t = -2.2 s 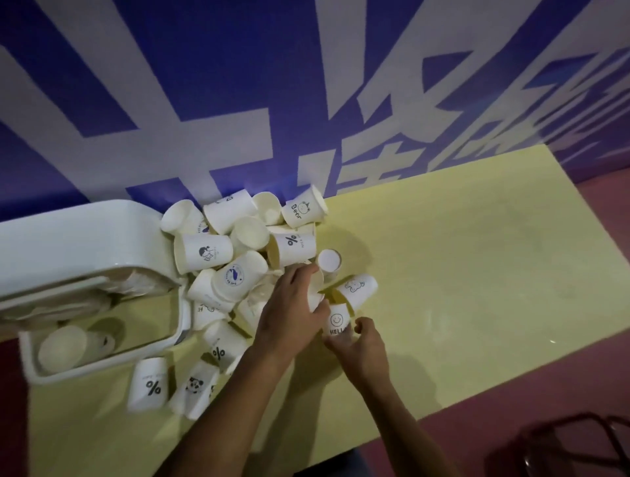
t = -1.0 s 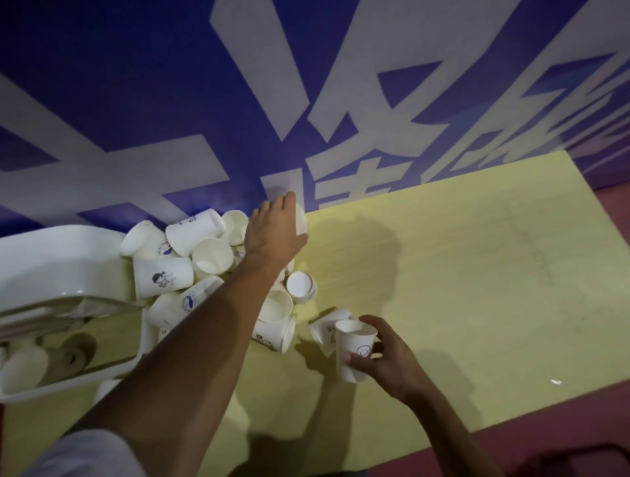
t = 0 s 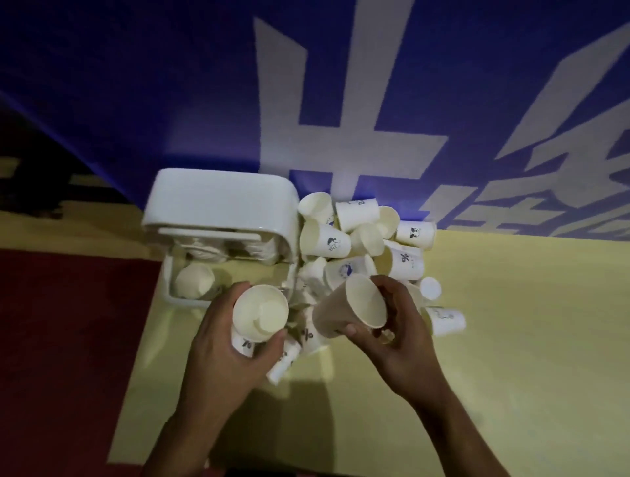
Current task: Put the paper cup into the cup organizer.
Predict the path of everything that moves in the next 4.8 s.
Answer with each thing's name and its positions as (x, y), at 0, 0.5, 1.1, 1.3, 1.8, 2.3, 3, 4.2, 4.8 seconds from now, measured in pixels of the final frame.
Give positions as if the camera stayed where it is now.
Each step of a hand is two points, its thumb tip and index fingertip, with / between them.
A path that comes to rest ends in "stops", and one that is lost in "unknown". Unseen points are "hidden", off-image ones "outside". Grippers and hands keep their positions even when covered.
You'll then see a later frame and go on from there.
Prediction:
paper cup with smiley face: (349, 306) (225, 296) (204, 272) (200, 272) (198, 280) stops
paper cup with bear print: (260, 314) (147, 285) (174, 279) (172, 277) hidden hidden hidden hidden hidden
paper cup with animal line drawing: (443, 321) (443, 321) (443, 321) (443, 321) (443, 321) (443, 321) (443, 321) (527, 371) (459, 325)
white paper cup with small print: (428, 289) (428, 289) (428, 289) (428, 289) (428, 289) (428, 289) (428, 289) (446, 295) (373, 309)
left hand: (286, 335)/(254, 290) (177, 302)/(149, 269) (201, 295)/(190, 264) (201, 296)/(187, 262) (171, 278)/(181, 262) (175, 286)/(175, 264) (406, 344)/(406, 316) (444, 290)/(446, 279) (380, 313)/(358, 278)
right hand: (347, 325)/(370, 283) (201, 318)/(221, 280) (179, 289)/(205, 253) (168, 287)/(200, 249) (178, 293)/(204, 256) (200, 293)/(223, 263) (458, 389)/(458, 382) (508, 375)/(536, 367) (463, 331)/(478, 303)

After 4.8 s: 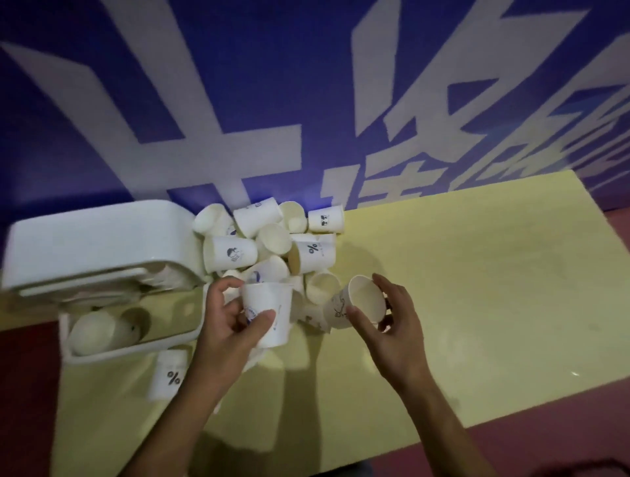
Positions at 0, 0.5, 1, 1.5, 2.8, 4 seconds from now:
paper cup with animal line drawing: (355, 303) (62, 359) (20, 347) (27, 348) hidden hidden
white paper cup with small print: (267, 313) (36, 391) outside outside (93, 330) (91, 329)
left hand: (275, 315)/(247, 286) (42, 407)/(20, 361) outside outside (97, 345)/(77, 313) (301, 272)/(305, 234)
right hand: (354, 309)/(372, 276) (106, 365)/(136, 313) (39, 367)/(66, 310) (63, 360)/(88, 307) (102, 333)/(111, 307) (350, 322)/(345, 314)

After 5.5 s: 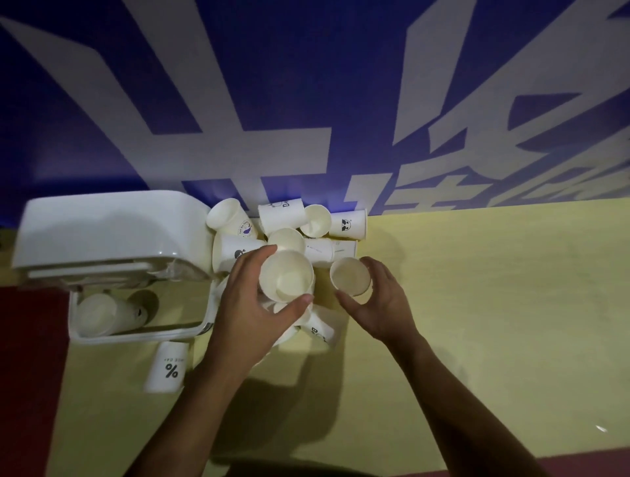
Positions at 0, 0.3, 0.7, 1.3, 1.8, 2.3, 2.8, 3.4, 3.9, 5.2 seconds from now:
paper cup with percent sign: (286, 276) (220, 305) (52, 354) outside outside (50, 320) (96, 314) stops
white paper cup: (350, 276) (296, 292) (97, 336) (53, 319) (80, 317) hidden hidden hidden hidden hidden
paper cup with round blue logo: (272, 285) (272, 285) (272, 285) (272, 285) (272, 285) (272, 285) (272, 285) (272, 285) (272, 285) (244, 277)
left hand: (311, 298)/(277, 251) (242, 331)/(211, 280) (69, 377)/(41, 326) outside (2, 369)/outside (65, 337)/(37, 295) (103, 331)/(85, 292) (130, 349)/(107, 309) (285, 305)/(289, 259) (263, 292)/(224, 246)
right hand: (337, 293)/(359, 264) (283, 312)/(317, 272) (85, 359)/(127, 306) (39, 340)/(78, 291) (62, 338)/(108, 292) (61, 320)/(70, 294) (104, 319)/(119, 291) (194, 322)/(192, 316) (333, 329)/(329, 321) (278, 262)/(307, 233)

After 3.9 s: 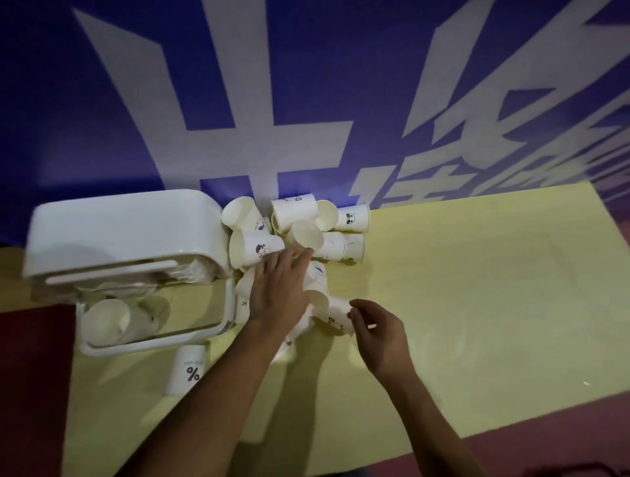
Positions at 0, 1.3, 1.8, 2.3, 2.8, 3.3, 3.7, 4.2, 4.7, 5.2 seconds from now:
paper cup with round blue logo: (314, 274) (273, 269) (196, 311) (18, 393) outside outside (63, 326) (103, 322) stops
white paper cup: (305, 237) (317, 236) (268, 279) (83, 339) (76, 328) (76, 333) hidden hidden hidden hidden
left hand: (305, 295)/(306, 251) (294, 278)/(253, 237) (208, 332)/(169, 285) (9, 414)/outside outside (3, 404)/outside (80, 345)/(36, 311) (112, 342)/(88, 304) (124, 335)/(100, 307) (184, 343)/(165, 308)
right hand: (355, 312)/(349, 306) (303, 251)/(325, 224) (256, 295)/(279, 258) (69, 360)/(105, 311) (68, 347)/(99, 300) (75, 331)/(102, 298) (71, 323)/(76, 294) (107, 325)/(119, 295) (115, 319)/(115, 293) (207, 315)/(199, 312)

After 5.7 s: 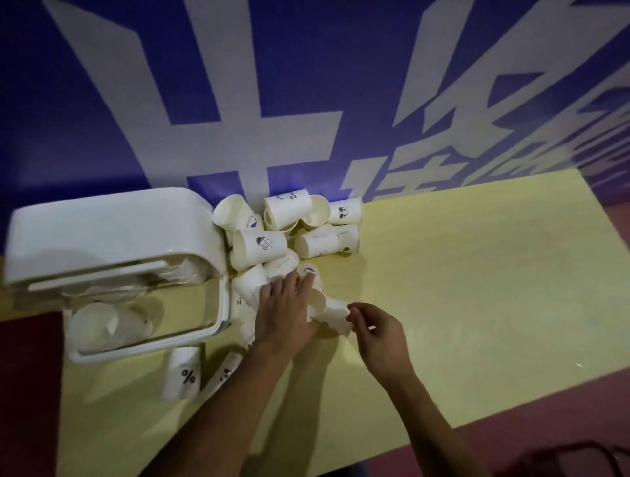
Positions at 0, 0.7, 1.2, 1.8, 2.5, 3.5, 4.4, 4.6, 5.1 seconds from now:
white paper cup: (314, 298) (316, 271) (318, 268) (242, 303) outside (3, 356) (91, 324) stops
paper cup with green print: (345, 239) (345, 239) (367, 238) (311, 260) (42, 332) hidden hidden hidden hidden
left hand: (319, 322)/(308, 272) (336, 284)/(300, 246) (344, 281)/(303, 247) (272, 319)/(228, 277) (12, 416)/outside (32, 377)/outside (119, 334)/(75, 307) (115, 346)/(58, 318) (294, 258)/(250, 227)
right hand: (355, 309)/(345, 310) (354, 256)/(362, 220) (370, 261)/(383, 227) (303, 278)/(326, 237) (32, 364)/(67, 302) (37, 338)/(40, 311) (111, 318)/(107, 293) (136, 316)/(143, 300) (333, 316)/(320, 316)

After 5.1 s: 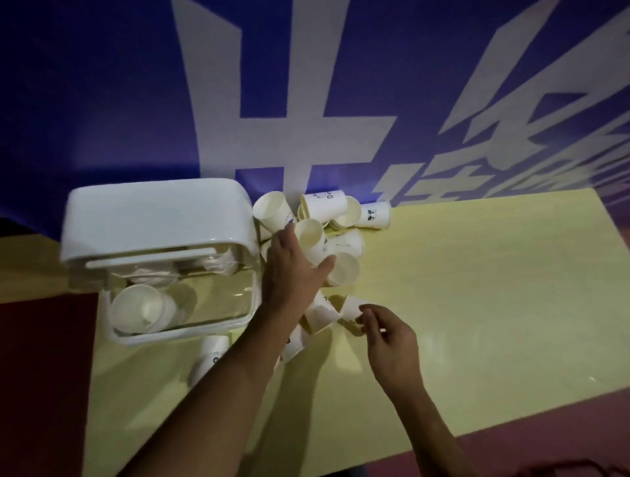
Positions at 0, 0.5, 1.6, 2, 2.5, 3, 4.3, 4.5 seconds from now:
paper cup with cartoon girl: (311, 240) (325, 237) (334, 259) (194, 325) (36, 397) (37, 389) (132, 305) (133, 305)
paper cup with panda print: (373, 215) (373, 215) (408, 236) (248, 286) (106, 318) (120, 312) hidden hidden
left hand: (334, 254)/(293, 222) (355, 237)/(310, 218) (363, 274)/(326, 234) (219, 345)/(178, 299) (52, 416)/(1, 380) (57, 407)/(3, 370) (149, 314)/(108, 292) (150, 317)/(113, 292)
right hand: (369, 313)/(358, 312) (393, 251)/(392, 245) (389, 252)/(413, 218) (237, 308)/(261, 255) (91, 344)/(126, 286) (100, 339)/(127, 285) (153, 303)/(140, 278) (157, 304)/(145, 278)

